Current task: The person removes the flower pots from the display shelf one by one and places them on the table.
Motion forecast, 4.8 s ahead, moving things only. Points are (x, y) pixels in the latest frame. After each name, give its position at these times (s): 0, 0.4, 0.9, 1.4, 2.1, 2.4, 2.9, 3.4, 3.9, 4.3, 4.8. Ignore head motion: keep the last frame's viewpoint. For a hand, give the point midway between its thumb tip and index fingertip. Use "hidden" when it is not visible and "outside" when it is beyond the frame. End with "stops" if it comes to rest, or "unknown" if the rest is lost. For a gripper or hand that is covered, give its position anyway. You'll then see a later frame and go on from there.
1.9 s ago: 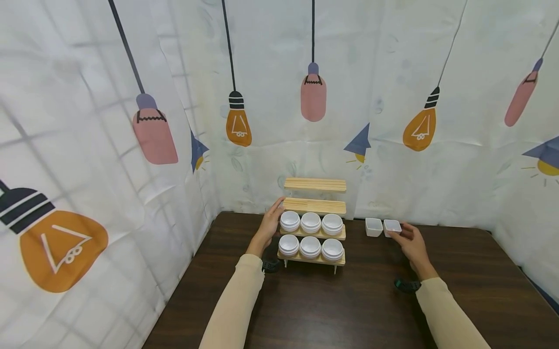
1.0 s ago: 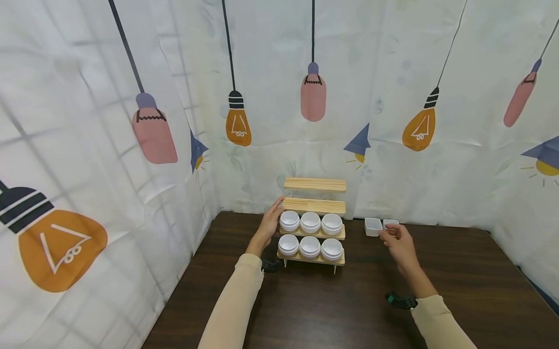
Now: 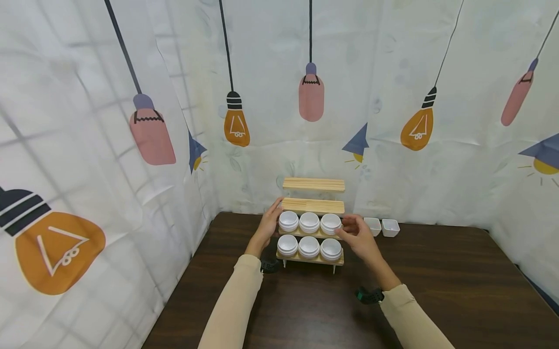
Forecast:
round white flower pot: (330, 223) (330, 223) (330, 223) (330, 223) (331, 223) (331, 223) (335, 223) (337, 223) (342, 224) (348, 223) (355, 225)
right hand: (332, 224) (328, 223) (323, 225) (323, 224) (323, 222) (324, 222) (327, 222) (330, 223) (335, 224) (341, 223) (347, 225)

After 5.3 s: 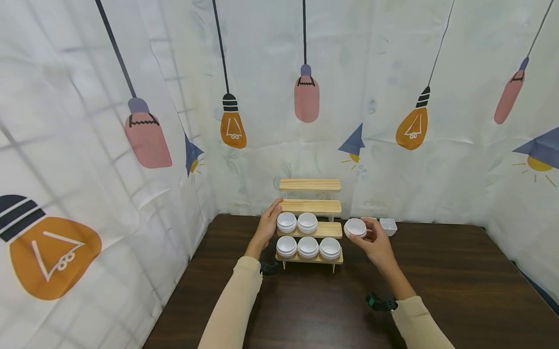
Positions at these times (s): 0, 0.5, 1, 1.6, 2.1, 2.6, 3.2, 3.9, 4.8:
round white flower pot: (355, 229) (359, 232) (361, 236) (364, 240) (365, 241) (368, 240) stops
right hand: (349, 230) (352, 232) (354, 236) (357, 240) (359, 240) (362, 241) stops

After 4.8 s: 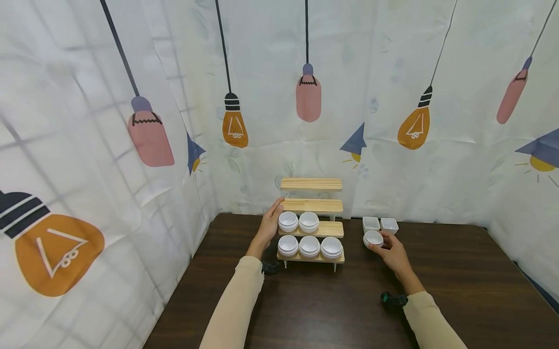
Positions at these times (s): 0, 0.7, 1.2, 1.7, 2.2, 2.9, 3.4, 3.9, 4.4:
right hand: (367, 241) (366, 241) (367, 240) (368, 240) (370, 240) (375, 248) (353, 238) (325, 223) (312, 216)

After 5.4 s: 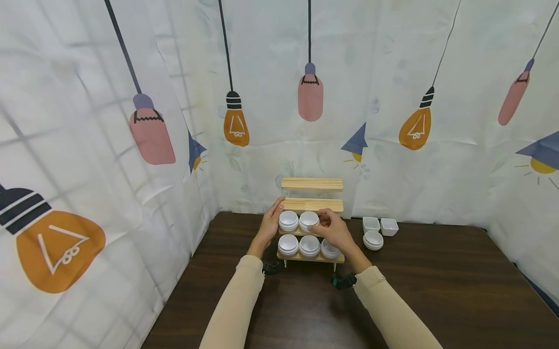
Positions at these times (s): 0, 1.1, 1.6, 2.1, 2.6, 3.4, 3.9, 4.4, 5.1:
round white flower pot: (309, 222) (309, 222) (309, 221) (310, 222) (312, 221) (315, 218) (318, 219) (322, 220) (330, 223)
right hand: (304, 221) (302, 221) (303, 221) (303, 221) (305, 220) (307, 217) (311, 217) (315, 220) (323, 223)

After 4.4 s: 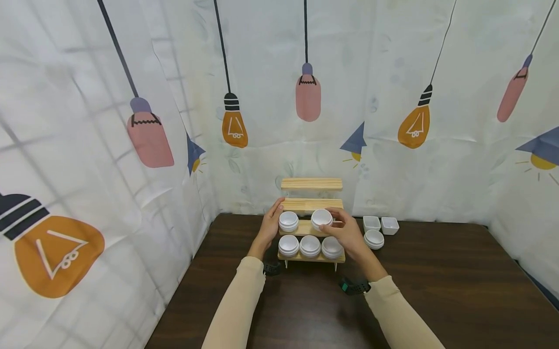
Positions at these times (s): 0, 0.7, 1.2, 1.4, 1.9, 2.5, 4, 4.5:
round white flower pot: (321, 220) (330, 223) (335, 223) (339, 224) (345, 227) (354, 232) (378, 238) (387, 241)
right hand: (314, 220) (323, 223) (329, 223) (332, 224) (338, 227) (348, 233) (373, 239) (383, 242)

